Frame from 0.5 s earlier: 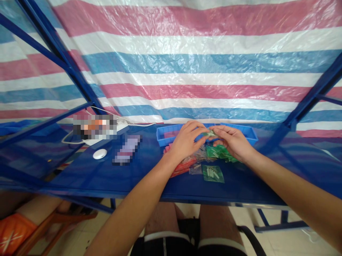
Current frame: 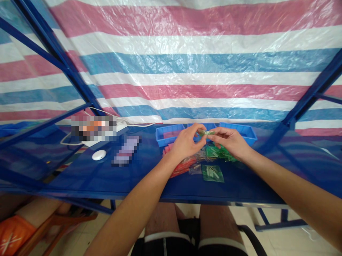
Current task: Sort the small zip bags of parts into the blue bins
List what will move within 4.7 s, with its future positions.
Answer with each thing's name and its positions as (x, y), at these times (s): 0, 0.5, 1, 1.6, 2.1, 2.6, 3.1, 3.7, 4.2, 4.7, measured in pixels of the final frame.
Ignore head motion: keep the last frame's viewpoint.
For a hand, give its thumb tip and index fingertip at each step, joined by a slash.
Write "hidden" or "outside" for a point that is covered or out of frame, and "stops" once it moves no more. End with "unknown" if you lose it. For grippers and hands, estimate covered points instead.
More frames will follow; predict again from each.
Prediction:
left hand: (206, 137)/(207, 132) (207, 136)/(207, 129) (209, 139)/(212, 134) (211, 138)/(209, 124) (206, 133)/(204, 125) (206, 135)/(205, 126) (203, 134)/(206, 126) (199, 133)/(205, 131) (205, 132)/(208, 130) (197, 125)/(193, 114)
right hand: (210, 138)/(208, 135) (211, 135)/(213, 133) (214, 131)/(211, 132) (212, 134)/(217, 139) (220, 125)/(217, 131) (211, 136)/(214, 133) (210, 137)/(211, 131) (213, 135)/(210, 132) (213, 133)/(210, 131) (213, 131)/(209, 128)

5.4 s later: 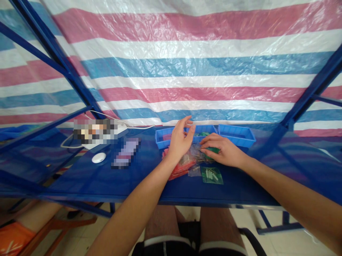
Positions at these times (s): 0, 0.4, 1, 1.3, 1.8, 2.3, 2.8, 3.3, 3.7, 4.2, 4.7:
small clear zip bag of parts: hidden (199, 152) (201, 151) (206, 138) (205, 138) (207, 139) (207, 140) (207, 137) stops
left hand: (195, 127)/(193, 118) (195, 127)/(193, 118) (195, 127)/(193, 119) (201, 130)/(200, 123) (205, 137)/(204, 129) (207, 142)/(208, 131) (204, 142)/(206, 131) (203, 135)/(202, 128) (206, 138)/(208, 132) (205, 138)/(205, 129) (205, 136)/(208, 133)
right hand: (204, 153)/(200, 153) (204, 155)/(196, 152) (204, 152)/(197, 152) (209, 137)/(203, 137) (210, 139)/(209, 133) (209, 140)/(209, 132) (208, 141)/(207, 134) (210, 136)/(212, 134) (208, 141)/(206, 135) (210, 138)/(209, 135) (209, 139)/(206, 133)

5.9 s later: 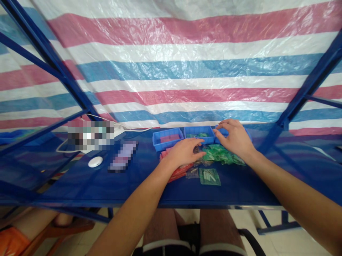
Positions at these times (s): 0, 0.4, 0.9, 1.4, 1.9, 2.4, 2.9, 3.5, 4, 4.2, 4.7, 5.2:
small clear zip bag of parts: (199, 151) (199, 145) (201, 138) (203, 141) (204, 142) (205, 144) (205, 143) (203, 140) (202, 141) (202, 140) (203, 138) (206, 139)
left hand: (205, 154)/(206, 142) (207, 150)/(207, 141) (202, 139)/(204, 134) (201, 145)/(204, 134) (203, 148)/(205, 140) (206, 149)/(208, 141) (206, 148)/(207, 140) (202, 144)/(202, 138) (201, 145)/(201, 139) (202, 143)/(201, 137) (204, 140)/(203, 133) (206, 142)/(205, 133)
right hand: (216, 131)/(216, 129) (212, 133)/(210, 133) (206, 141)/(205, 137) (204, 143)/(205, 141) (205, 147)/(207, 143) (205, 151)/(208, 145) (205, 151)/(209, 143) (206, 142)/(205, 139) (205, 142)/(203, 140) (205, 142)/(204, 138) (205, 141)/(203, 137) (206, 142)/(208, 141)

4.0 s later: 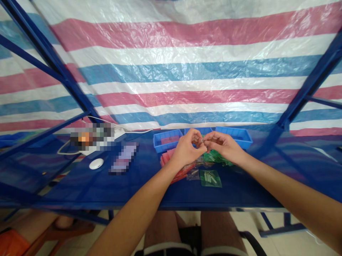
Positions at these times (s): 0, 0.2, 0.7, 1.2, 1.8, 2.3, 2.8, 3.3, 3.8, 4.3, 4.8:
left hand: (202, 147)/(202, 141) (203, 145)/(202, 139) (204, 142)/(203, 134) (206, 144)/(205, 135) (208, 143)/(208, 134) (210, 148)/(210, 139) (207, 141)/(208, 140) (206, 140)/(203, 134) (203, 142)/(205, 141) (204, 140)/(206, 139) (202, 137)/(204, 137)
right hand: (206, 144)/(204, 141) (206, 143)/(204, 140) (206, 143)/(204, 139) (207, 144)/(209, 143) (208, 143)/(210, 143) (210, 137)/(211, 131) (213, 132)/(207, 138) (207, 142)/(207, 139) (208, 143)/(208, 140) (209, 139)/(206, 137) (209, 138)/(205, 137)

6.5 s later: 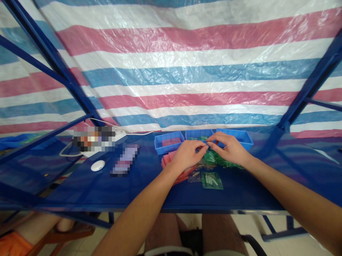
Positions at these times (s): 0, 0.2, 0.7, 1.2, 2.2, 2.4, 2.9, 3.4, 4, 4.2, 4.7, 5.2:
small clear zip bag of parts: hidden (197, 163) (198, 162) (202, 151) (204, 145) (205, 146) (206, 145) (207, 145) (205, 141) stops
left hand: (208, 149)/(209, 151) (202, 141)/(202, 144) (202, 141)/(202, 144) (202, 140)/(203, 142) (203, 149)/(205, 135) (203, 150)/(205, 137) (202, 148)/(208, 142) (205, 146)/(209, 144) (205, 144)/(207, 142) (208, 145)/(208, 140) (205, 141)/(207, 140) (203, 142)/(206, 140)
right hand: (210, 146)/(206, 145) (204, 162)/(199, 155) (202, 163)/(197, 160) (205, 149)/(202, 154) (206, 147)/(202, 144) (205, 148)/(204, 145) (206, 151)/(209, 146) (207, 148)/(210, 144) (208, 141)/(209, 140) (210, 138)/(207, 140) (207, 144)/(206, 139) (208, 143)/(208, 141)

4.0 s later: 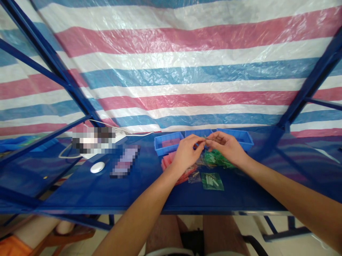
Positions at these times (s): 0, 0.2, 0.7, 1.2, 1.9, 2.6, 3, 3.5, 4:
small clear zip bag of parts: (205, 142) (207, 141) (206, 141) (205, 142) (207, 141) (203, 137) (223, 134) (222, 136) (223, 139)
left hand: (205, 144)/(207, 142) (208, 146)/(208, 140) (205, 141)/(207, 140) (203, 143)/(206, 141) (208, 146)/(208, 143) (202, 141)/(200, 132) (207, 148)/(208, 147) (206, 146)/(206, 143) (203, 142)/(204, 136)
right hand: (208, 142)/(209, 140) (210, 138)/(207, 140) (207, 144)/(206, 139) (208, 144)/(209, 141) (210, 140)/(207, 139) (209, 141)/(205, 141) (225, 130)/(226, 131) (220, 134)/(219, 135) (198, 177)/(188, 163)

